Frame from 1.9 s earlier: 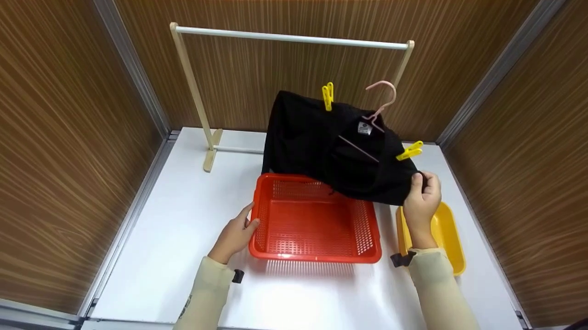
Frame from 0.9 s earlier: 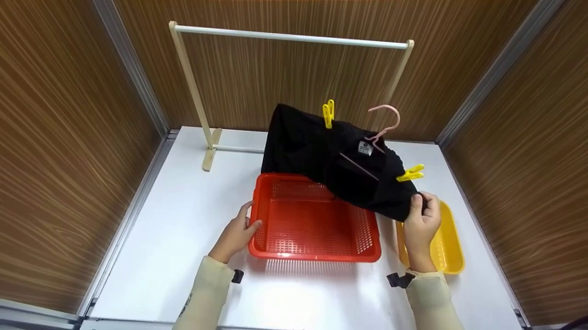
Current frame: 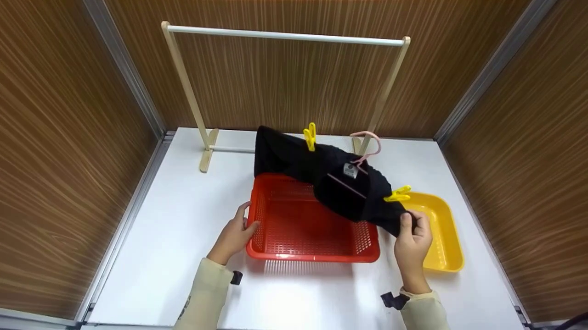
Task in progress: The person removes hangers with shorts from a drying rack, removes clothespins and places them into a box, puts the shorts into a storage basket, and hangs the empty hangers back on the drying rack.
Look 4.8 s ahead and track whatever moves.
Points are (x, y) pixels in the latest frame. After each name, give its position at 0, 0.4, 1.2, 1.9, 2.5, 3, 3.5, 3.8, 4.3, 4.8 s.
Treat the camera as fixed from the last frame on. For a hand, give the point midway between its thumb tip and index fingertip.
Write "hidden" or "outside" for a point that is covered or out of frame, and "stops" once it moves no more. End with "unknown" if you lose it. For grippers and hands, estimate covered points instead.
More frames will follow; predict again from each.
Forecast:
black shorts: (331, 178) (322, 190) (305, 207) (298, 210) (306, 204) stops
pink wire hanger: (357, 166) (344, 180) (330, 195) (336, 187) (353, 183) (349, 185) (345, 185) stops
yellow clothespin: (399, 194) (387, 208) (377, 221) (377, 212) (384, 207) (379, 207) stops
yellow clothespin: (311, 137) (296, 152) (275, 168) (282, 164) (309, 159) (306, 164) (302, 166) stops
left hand: (261, 209) (260, 209) (259, 212) (260, 216) (246, 213) (240, 204) (242, 208) (243, 208) (245, 205) (249, 202)
right hand: (408, 211) (400, 222) (391, 235) (386, 229) (387, 223) stops

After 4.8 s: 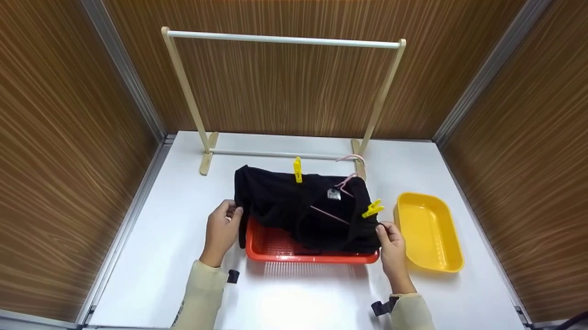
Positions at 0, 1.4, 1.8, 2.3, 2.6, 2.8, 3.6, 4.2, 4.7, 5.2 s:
black shorts: (304, 209) (310, 214) (310, 215) (310, 216) (311, 218) (310, 218) (313, 218) stops
pink wire hanger: (341, 188) (316, 194) (314, 196) (312, 211) (311, 217) (314, 208) (313, 193) stops
yellow clothespin: (373, 209) (355, 210) (354, 211) (353, 221) (354, 222) (355, 212) (352, 201) stops
yellow clothespin: (298, 170) (277, 183) (276, 186) (271, 196) (268, 209) (270, 205) (274, 191) stops
left hand: (248, 205) (276, 216) (263, 203) (263, 202) (261, 211) stops
right hand: (382, 224) (373, 223) (374, 225) (374, 230) (376, 227) (378, 217) (374, 201) (363, 202) (367, 189) (368, 189)

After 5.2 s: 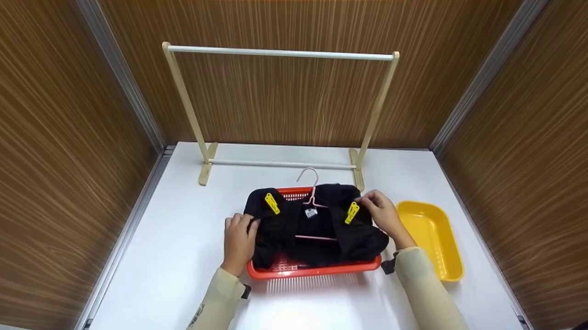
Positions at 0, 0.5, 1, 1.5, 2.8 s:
right hand: (366, 198) (361, 206) (360, 222) (360, 223) (364, 211)

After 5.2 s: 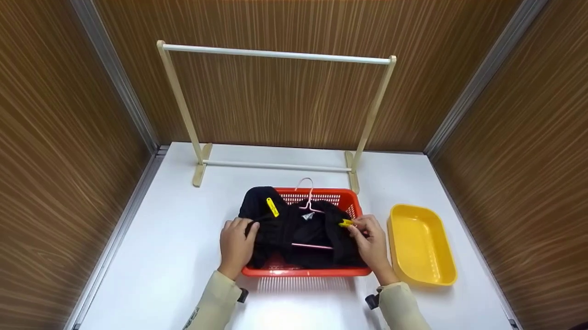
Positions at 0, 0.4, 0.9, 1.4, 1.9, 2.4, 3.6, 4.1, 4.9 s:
yellow clothespin: (346, 224) (349, 222) (349, 223) (353, 222) (353, 222) (349, 224) (349, 225) (355, 222) (419, 221)
right hand: (355, 224) (361, 222) (363, 222) (367, 219) (365, 219) (359, 221) (359, 220) (366, 218) (428, 217)

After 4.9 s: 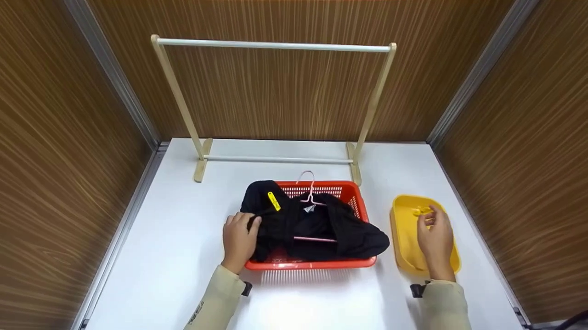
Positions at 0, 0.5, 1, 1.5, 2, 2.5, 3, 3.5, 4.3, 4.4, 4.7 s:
yellow clothespin: (422, 212) (418, 224) (415, 237) stops
yellow clothespin: (274, 201) (274, 201) (274, 201) (274, 201) (272, 198) (271, 209) (276, 212) (283, 211) (294, 210) (308, 212) (336, 210)
right hand: (431, 207) (411, 206) (334, 202) (289, 189) (275, 195) (276, 211) (281, 210) (283, 208) (303, 210) (317, 210) (349, 209)

